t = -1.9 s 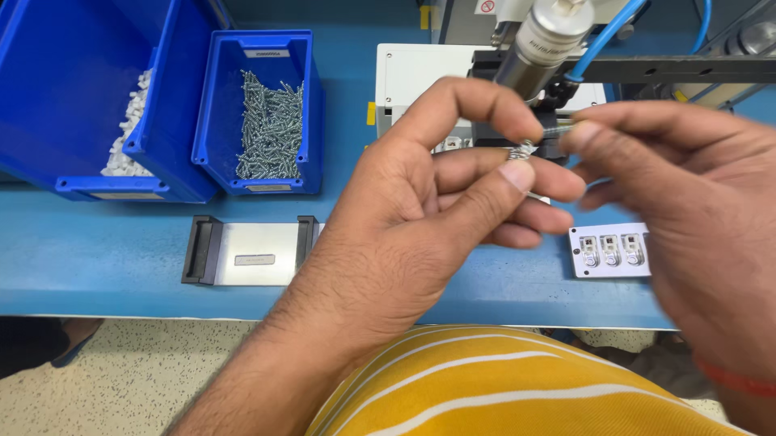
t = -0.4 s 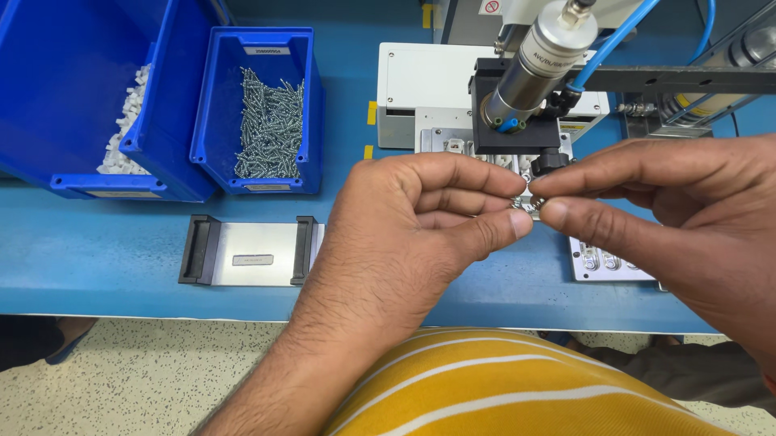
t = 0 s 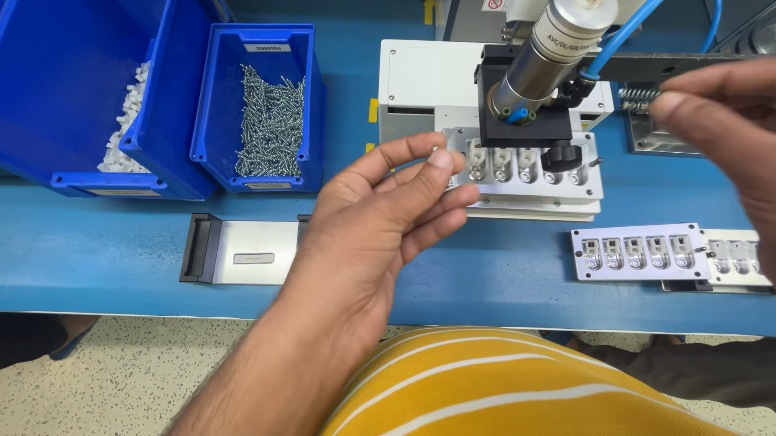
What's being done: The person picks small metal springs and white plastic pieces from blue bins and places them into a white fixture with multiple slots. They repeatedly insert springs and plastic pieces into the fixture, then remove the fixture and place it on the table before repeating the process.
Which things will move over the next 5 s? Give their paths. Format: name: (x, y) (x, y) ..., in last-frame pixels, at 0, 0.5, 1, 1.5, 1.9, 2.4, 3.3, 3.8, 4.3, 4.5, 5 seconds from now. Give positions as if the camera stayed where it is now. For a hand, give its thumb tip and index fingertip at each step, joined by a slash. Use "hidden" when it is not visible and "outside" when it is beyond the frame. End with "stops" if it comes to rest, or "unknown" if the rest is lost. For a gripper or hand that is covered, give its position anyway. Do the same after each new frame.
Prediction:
small metal spring: (638, 94) hidden hidden hidden (494, 146) hidden hidden (466, 130) (482, 140) (478, 145) hidden
small metal spring: (435, 150) (430, 176) (430, 172) (432, 177) (420, 204) hidden hidden hidden (318, 158) (320, 182) (383, 168)
left hand: (440, 164)/(441, 151) (440, 187)/(441, 169) (439, 182)/(443, 166) (440, 189)/(444, 169) (421, 225)/(443, 209) (410, 128)/(400, 136) (453, 170)/(441, 144) (457, 177)/(440, 122) (327, 171)/(349, 148) (332, 192)/(345, 158) (384, 179)/(406, 158)
right hand: (653, 116)/(651, 107) (573, 152)/(573, 132) (567, 151)/(572, 129) (575, 161)/(587, 127) (512, 153)/(518, 146) (461, 147)/(470, 135) (469, 152)/(477, 141) (486, 136)/(487, 127) (500, 143)/(510, 137) (496, 155)/(504, 144) (472, 151)/(470, 126)

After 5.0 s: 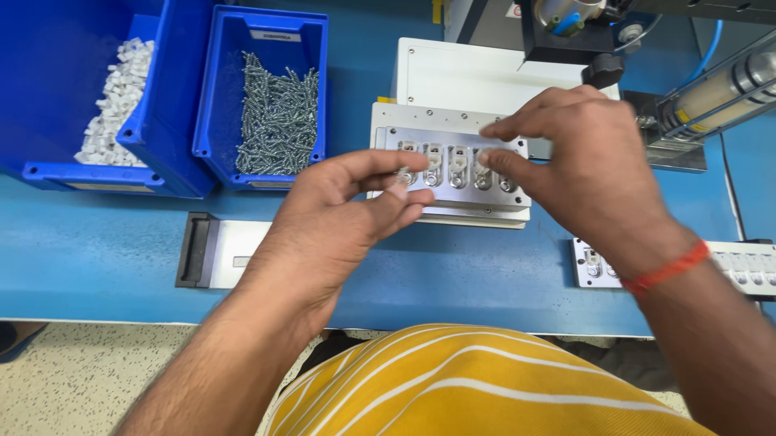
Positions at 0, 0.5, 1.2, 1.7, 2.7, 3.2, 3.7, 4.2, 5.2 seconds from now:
small metal spring: (403, 173) (450, 163) (469, 151) (476, 135) (464, 152) hidden hidden hidden hidden
small metal spring: hidden hidden (443, 141) (445, 158) (405, 170) (454, 160) (445, 149) hidden hidden
left hand: (406, 186)/(425, 164) (442, 175)/(450, 165) (442, 157)/(457, 149) (434, 164)/(462, 177) (397, 174)/(411, 180) (445, 157)/(461, 175) (253, 98)/(250, 82) (286, 145)/(287, 145) (404, 114)/(416, 92)
right hand: (487, 158)/(487, 133) (461, 176)/(459, 156) (494, 154)/(485, 143) (496, 140)/(503, 132) (477, 162)/(480, 149) (459, 176)/(456, 160) (464, 158)/(464, 145) (464, 143)/(468, 122) (439, 141)/(436, 115)

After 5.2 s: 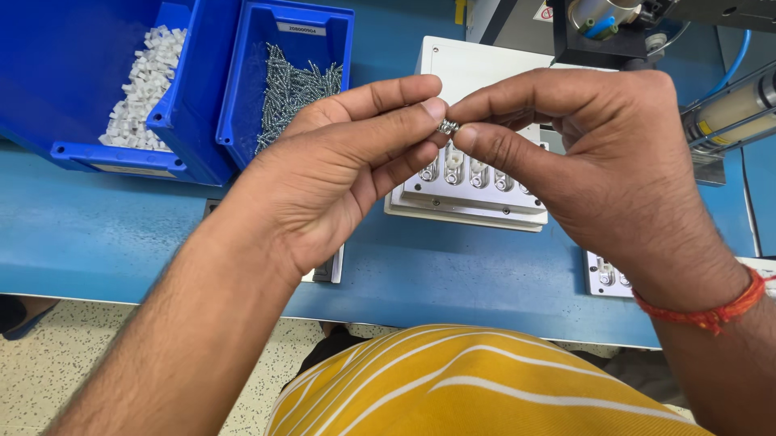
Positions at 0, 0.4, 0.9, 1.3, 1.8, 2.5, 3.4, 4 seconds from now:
small metal spring: (447, 127) (453, 133) (452, 111) (438, 146) hidden hidden hidden hidden
small white plastic piece: hidden hidden hidden hidden hidden hidden (412, 165) (538, 178)
left hand: (428, 110)/(439, 90) (433, 116)/(444, 98) (420, 140)/(418, 101) (337, 135)/(328, 112) unknown
right hand: (462, 139)/(460, 113) (465, 148)/(467, 119) (482, 114)/(474, 107) (453, 155)/(457, 149) (450, 150)/(452, 143) (488, 176)/(519, 175) (424, 176)/(407, 151) (553, 182)/(542, 170)

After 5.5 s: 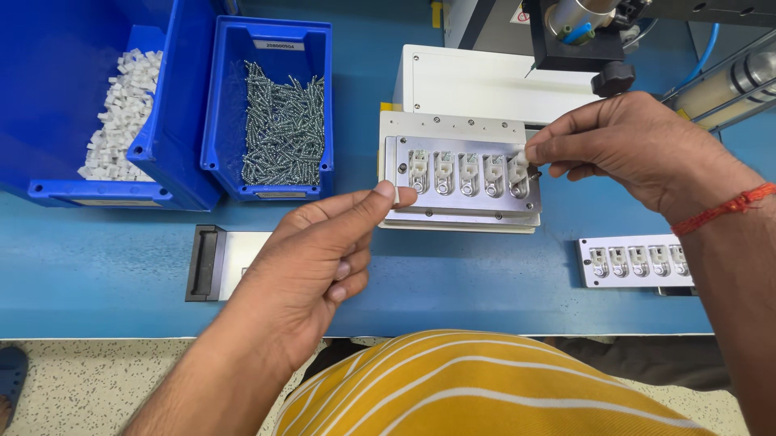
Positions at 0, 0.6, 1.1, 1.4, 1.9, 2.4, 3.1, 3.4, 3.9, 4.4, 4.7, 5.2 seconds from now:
small white plastic piece: (524, 157) (528, 156) (544, 142) (552, 143) (530, 151) (517, 157) hidden hidden hidden hidden hidden hidden
small white plastic piece: (396, 194) (374, 187) (374, 190) (377, 191) (377, 192) (377, 193) (461, 170) (496, 161) (497, 150) (488, 153) (492, 158) hidden
small white plastic piece: hidden hidden hidden hidden hidden hidden hidden hidden (409, 227) (411, 204) (440, 184) (454, 171)
left hand: (386, 190)/(415, 204) (366, 181)/(393, 196) (365, 185)/(395, 199) (368, 187)/(394, 200) (368, 186)/(394, 200) (368, 189)/(395, 204) (482, 180)/(491, 207) (455, 157)/(481, 199) (401, 224)/(421, 222) (394, 181)/(426, 216) (420, 159)/(433, 199) (449, 144)/(453, 171)
right hand: (538, 153)/(539, 153) (545, 162)/(532, 146) (551, 149)/(543, 135) (558, 143)/(549, 139) (547, 146)/(534, 145) (533, 152)/(531, 152) (500, 192)/(482, 169) (522, 178)/(507, 161) (509, 154)/(509, 147) (499, 155)/(500, 149) (500, 147)/(493, 138) (470, 179)/(459, 162)

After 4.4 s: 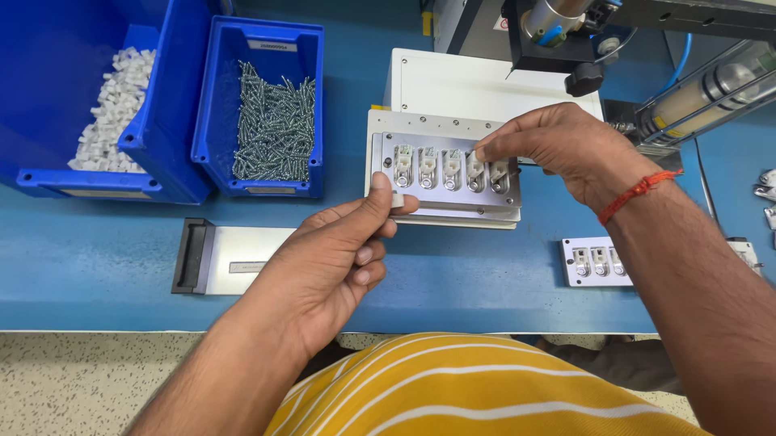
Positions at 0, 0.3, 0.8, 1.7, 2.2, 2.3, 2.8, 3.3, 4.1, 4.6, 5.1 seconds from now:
small white plastic piece: (398, 200) (426, 180) (441, 169) (461, 153) (459, 156) (459, 156) hidden hidden hidden hidden hidden
small white plastic piece: hidden hidden hidden (371, 189) (394, 204) (398, 204) (426, 214) (456, 155) (437, 149) (435, 152) (432, 153)
small white plastic piece: hidden hidden hidden (363, 227) (380, 224) (386, 225) hidden hidden hidden (340, 226) (366, 206)
left hand: (382, 176)/(413, 213) (407, 155)/(420, 196) (435, 141)/(439, 169) (372, 185)/(393, 171) (392, 194)/(411, 172) (397, 197)/(414, 170) (437, 219)/(417, 133) (419, 184)/(416, 127) (358, 202)/(374, 191) (352, 204)/(365, 195) (361, 200)/(378, 174)
right hand: (486, 157)/(487, 152) (485, 147)/(478, 139) (454, 174)/(445, 159) (467, 158)/(467, 154) (465, 158)/(465, 152) (466, 158)/(464, 148) (441, 231)/(430, 211) (471, 170)/(455, 154) (446, 154)/(445, 149) stops

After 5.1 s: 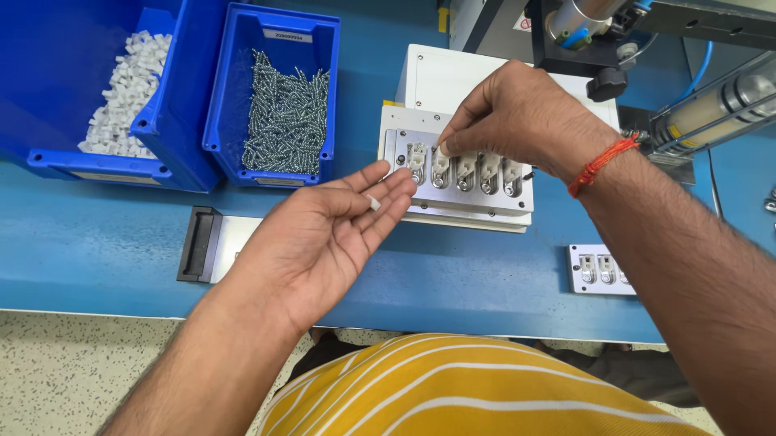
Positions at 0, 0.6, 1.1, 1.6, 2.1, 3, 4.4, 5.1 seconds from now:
small white plastic piece: (373, 202) (402, 161) (414, 152) (422, 146) hidden hidden hidden hidden
white housing with metal terminal: (466, 170) hidden hidden hidden hidden hidden (497, 166) (366, 173)
white housing with metal terminal: (489, 172) hidden hidden hidden hidden hidden (511, 169) (396, 185)
left hand: (369, 196)/(387, 171) (399, 161)/(421, 119) (422, 123)/(422, 82) (411, 136)/(414, 116) (420, 147)/(428, 147) (418, 148)/(421, 126) (459, 184)/(453, 142) (362, 134)/(404, 126)
right hand: (451, 151)/(453, 145) (414, 177)/(410, 148) (432, 144)/(433, 123) (432, 155)/(434, 138) (426, 163)/(432, 147) (453, 173)/(462, 148) (498, 187)/(516, 152) (378, 202)/(370, 141)

